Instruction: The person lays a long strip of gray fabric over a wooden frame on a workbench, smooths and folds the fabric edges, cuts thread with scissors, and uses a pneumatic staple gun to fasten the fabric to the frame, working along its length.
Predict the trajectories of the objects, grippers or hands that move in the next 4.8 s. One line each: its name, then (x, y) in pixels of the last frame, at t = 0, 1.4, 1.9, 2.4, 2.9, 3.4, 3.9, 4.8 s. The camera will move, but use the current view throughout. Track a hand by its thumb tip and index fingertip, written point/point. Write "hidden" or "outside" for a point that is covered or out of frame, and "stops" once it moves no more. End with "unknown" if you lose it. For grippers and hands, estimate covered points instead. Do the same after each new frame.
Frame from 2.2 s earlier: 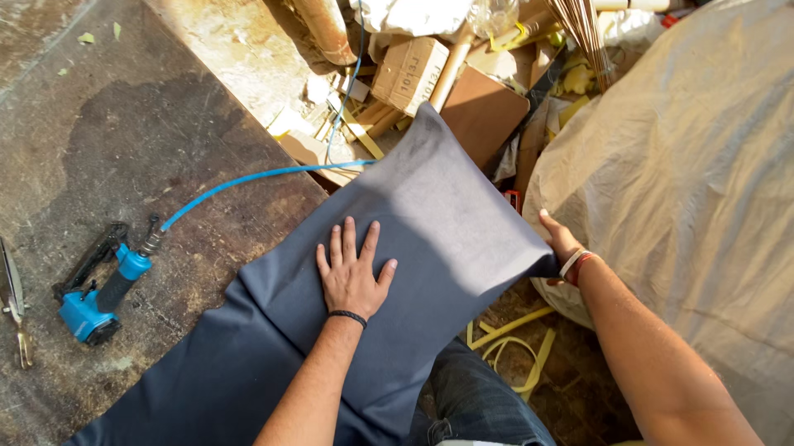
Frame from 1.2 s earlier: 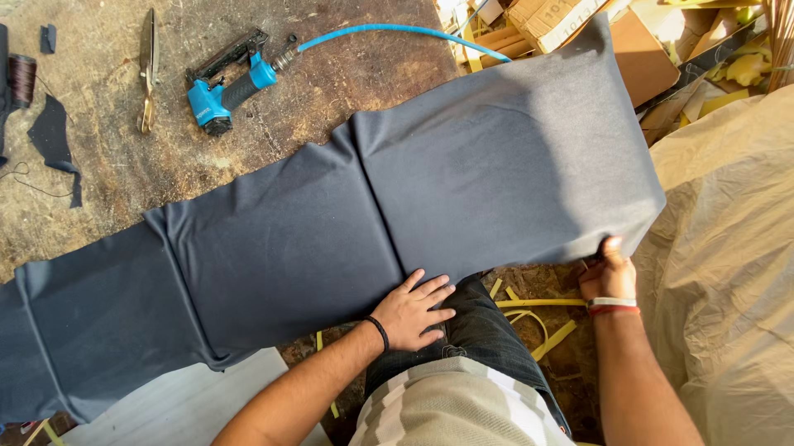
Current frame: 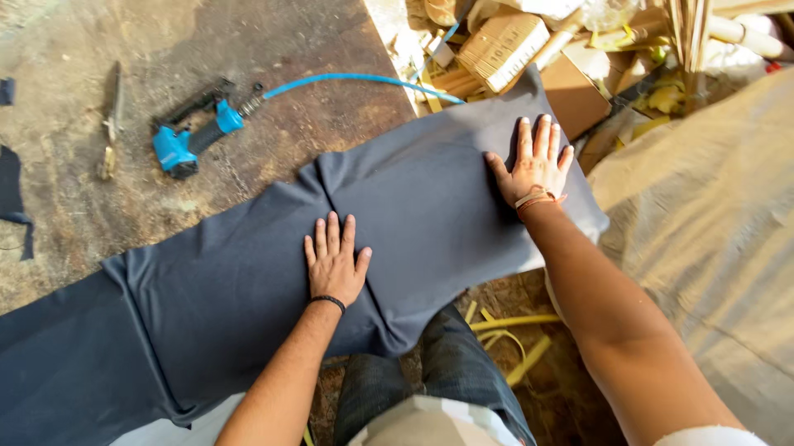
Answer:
long gray fabric strip: (273, 285) (204, 314) (214, 317) (197, 315) stops
left hand: (368, 251)/(348, 218) (239, 314)/(195, 293) (200, 257)/(150, 243) (227, 299)/(191, 278) (166, 320)/(133, 317) (170, 337)/(137, 336) (228, 388)/(197, 407) outside
right hand: (485, 154)/(526, 116) (357, 260)/(384, 196) (359, 266)/(389, 200) (333, 269)/(329, 229) (208, 366)/(182, 357) (143, 330)/(137, 276) (185, 387)/(157, 363) (196, 380)/(173, 349)

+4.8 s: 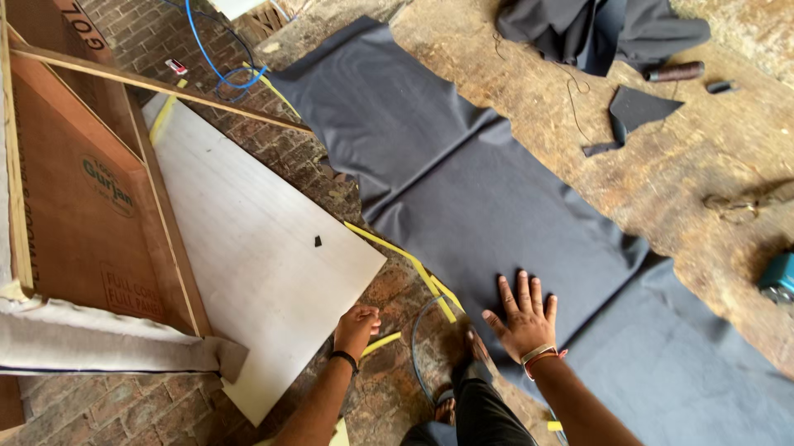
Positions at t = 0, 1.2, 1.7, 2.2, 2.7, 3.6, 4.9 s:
small gray fabric scrap: (635, 111) (635, 111) (646, 124) outside stops
length of maroon thread: hidden (579, 120) (579, 120) (574, 150) (539, 146) (442, 181) (588, 150)
left hand: (378, 313)/(380, 310) (511, 186)/(518, 160) (508, 181)/(516, 164) (556, 171)/(559, 162) (508, 184)/(507, 187) (371, 273)/(376, 269) (555, 200)/(565, 198)
right hand: (484, 312)/(501, 277) (524, 197)/(533, 190) (620, 167)/(636, 164) (605, 246)/(614, 244) (508, 181)/(512, 158) (501, 146)/(503, 147) (583, 207)/(587, 203)

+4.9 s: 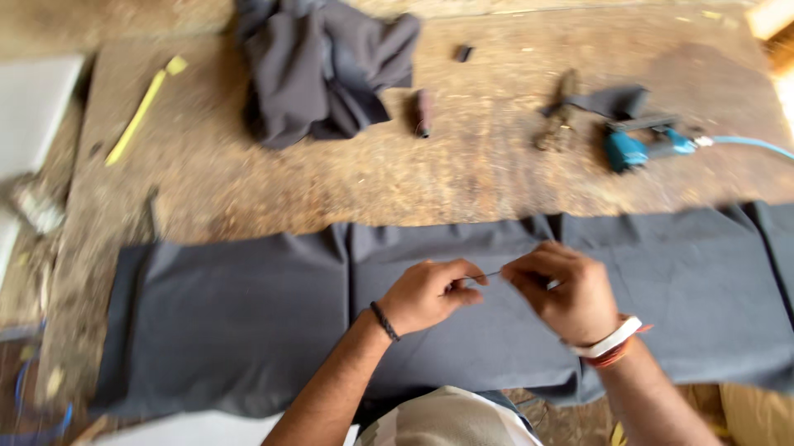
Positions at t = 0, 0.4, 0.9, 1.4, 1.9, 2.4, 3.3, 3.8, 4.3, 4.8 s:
large metal scissors: (561, 118) (561, 118) (561, 118) (561, 118) (561, 118) (561, 118) (561, 118) (561, 118) (561, 118) (563, 135)
length of maroon thread: (493, 274) (523, 291) (523, 244) (523, 216) (524, 251) (394, 277) (307, 257) (327, 280) (364, 280) (352, 284)
left hand: (485, 290)/(484, 273) (439, 267)/(437, 285) (367, 198)/(371, 208) (365, 194)/(375, 208) (412, 242)/(415, 250) (335, 272)/(338, 271) (124, 280)/(135, 278) (370, 264)/(367, 250) (434, 260)/(432, 263) (411, 279)/(410, 284)
right hand: (509, 278)/(508, 272) (608, 300)/(606, 297) (649, 270)/(650, 274) (648, 224)/(648, 224) (614, 231)/(626, 199) (441, 266)/(433, 271) (452, 230)/(453, 238) (434, 240)/(432, 245) (503, 166)/(509, 153) (536, 157)/(535, 158)

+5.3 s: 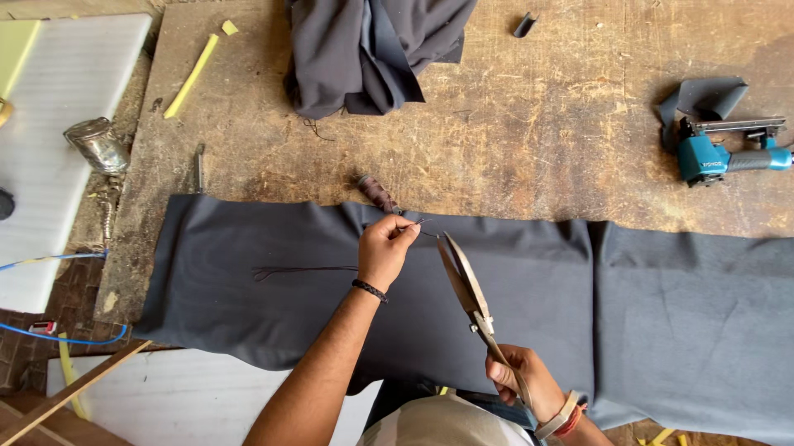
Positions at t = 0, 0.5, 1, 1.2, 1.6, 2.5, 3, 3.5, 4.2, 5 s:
large metal scissors: (479, 320) (448, 315) (439, 330) (437, 331) (440, 337) (453, 372) (453, 372) (453, 372) (530, 322) (507, 362)
length of maroon thread: (329, 268) (317, 270) (313, 271) (313, 271) (317, 271) (410, 256) (420, 259) (391, 271) (369, 276) (350, 273)
left hand: (418, 225)/(416, 230) (408, 224)/(405, 229) (405, 216)/(407, 209) (408, 217)/(409, 211) (417, 225)/(418, 223) (326, 190)/(332, 183) (284, 210)/(288, 204) (488, 282)/(484, 279) (463, 236)/(469, 237) (446, 216)/(453, 209)
right hand: (485, 365)/(493, 375) (460, 349)/(475, 363) (472, 357)/(481, 373) (472, 355)/(480, 373) (463, 354)/(478, 373) (466, 279)/(455, 284) (556, 271)/(549, 278) (491, 282)/(489, 276) (510, 338)/(531, 347) (519, 371)/(514, 386)

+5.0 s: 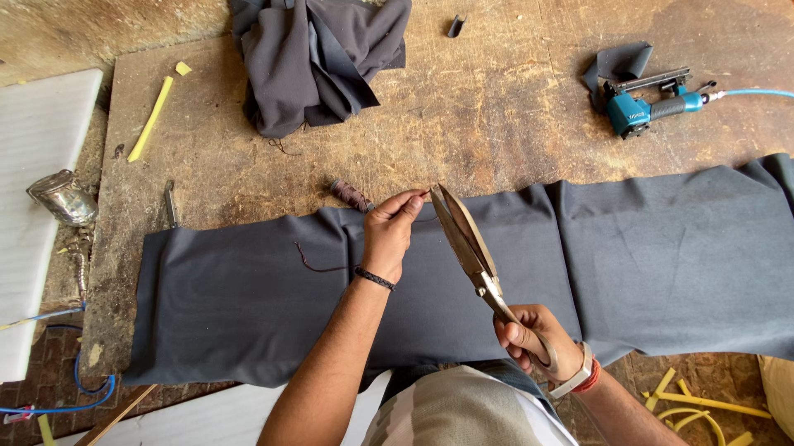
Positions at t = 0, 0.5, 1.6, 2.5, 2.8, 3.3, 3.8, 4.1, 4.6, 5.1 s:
large metal scissors: (485, 282) (483, 280) (464, 136) stops
spool of maroon thread: (351, 196) (351, 196) (366, 200) (382, 104) stops
length of maroon thread: (337, 269) (337, 269) (362, 272) (474, 217) (475, 216) (386, 168) (344, 173) stops
cut strand of maroon thread: hidden hidden hidden hidden hidden hidden (481, 235) (541, 273) (537, 265) (536, 276)
left hand: (417, 200)/(423, 193) (424, 207)/(429, 197) (370, 209)/(376, 197) (398, 171)/(405, 160) (370, 195)/(370, 185) (299, 149)/(297, 136) (474, 245)/(481, 247) (504, 216)/(503, 215) (520, 199)/(517, 191) (521, 200)/(519, 195)
right hand: (510, 327)/(510, 345) (509, 322)/(508, 341) (485, 173)/(495, 164) (553, 249)/(546, 252) (584, 219)/(580, 221) (457, 161)/(455, 161) (486, 237)/(490, 237) (574, 332)/(576, 327) (559, 355)/(559, 340) (557, 367)/(554, 353)

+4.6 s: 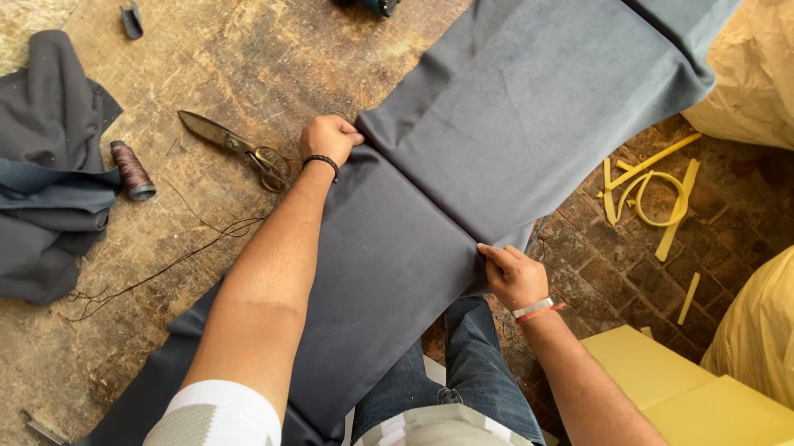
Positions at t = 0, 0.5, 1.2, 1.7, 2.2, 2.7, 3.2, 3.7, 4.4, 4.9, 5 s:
length of maroon thread: (167, 266) (167, 266) (167, 266) (167, 266) (167, 266) (167, 266) (167, 266) (167, 266) (180, 254) (262, 308) (282, 281)
cut strand of maroon thread: hidden hidden hidden (279, 210) (298, 282) (291, 338) (306, 329) (318, 309) hidden hidden hidden
left hand: (362, 139)/(354, 134) (365, 138)/(359, 135) (261, 228)/(256, 221) (282, 218)/(274, 212) (276, 272)/(280, 269) (299, 397)/(293, 387) (364, 382)/(370, 384) (373, 362)/(379, 365) outside (303, 273)/(310, 270) (314, 258)/(320, 258)
right hand: (489, 259)/(481, 247) (496, 269)/(486, 259) (411, 257)/(414, 254) (353, 281)/(356, 276) (308, 292)/(279, 256) (266, 287)/(270, 278) (254, 285)/(252, 275) (258, 262)/(257, 259) (234, 220)/(242, 203) (324, 259)/(327, 252) (352, 236)/(356, 229)

